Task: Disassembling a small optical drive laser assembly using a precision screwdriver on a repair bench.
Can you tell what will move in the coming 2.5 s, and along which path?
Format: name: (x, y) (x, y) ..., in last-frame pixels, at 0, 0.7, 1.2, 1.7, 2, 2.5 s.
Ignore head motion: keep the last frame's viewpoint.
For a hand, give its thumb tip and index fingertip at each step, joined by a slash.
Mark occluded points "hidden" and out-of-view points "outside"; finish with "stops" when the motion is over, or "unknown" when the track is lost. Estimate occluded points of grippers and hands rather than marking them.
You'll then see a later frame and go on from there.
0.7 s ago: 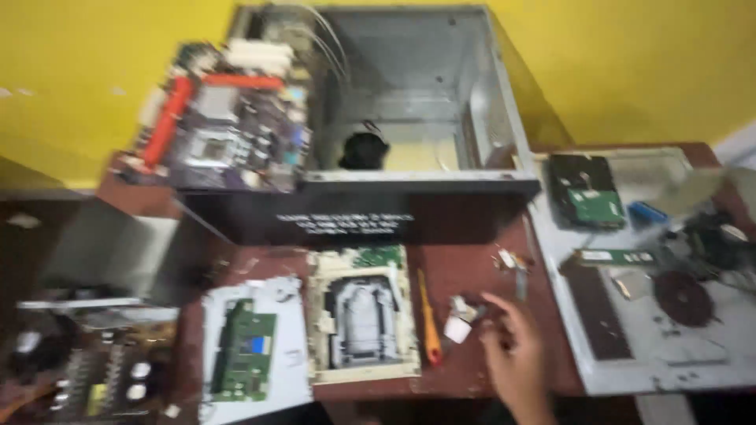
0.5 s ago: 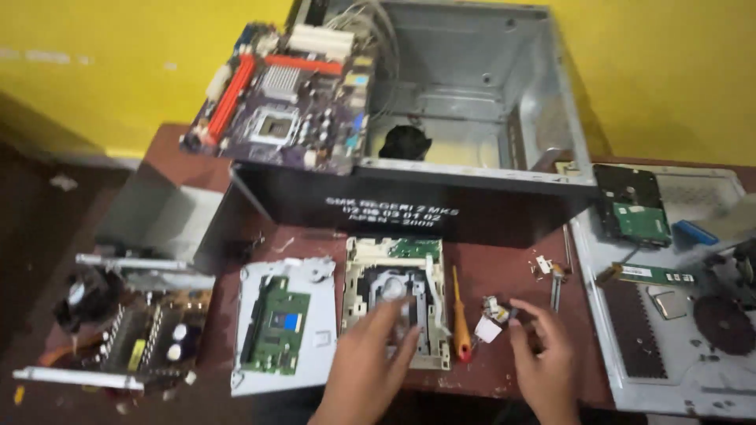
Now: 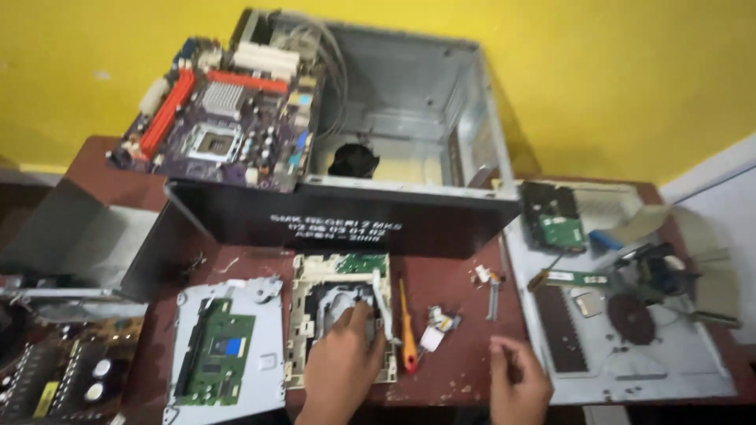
orange screwdriver: (408, 333) (408, 333) (408, 333) (450, 348) (518, 381) (544, 342)
cream plastic optical drive chassis: (343, 316) (381, 320) (413, 323) (424, 328) (435, 333) (445, 324)
left hand: (380, 328)/(371, 323) (414, 348)/(404, 326) (440, 350)/(432, 337) (449, 352)/(444, 339) (461, 351)/(456, 341) (473, 338)/(464, 333)
right hand: (497, 346)/(493, 339) (487, 328)/(487, 314) (474, 353)/(480, 336) (486, 370)/(511, 336) (551, 415)/(566, 396) (572, 373)/(580, 363)

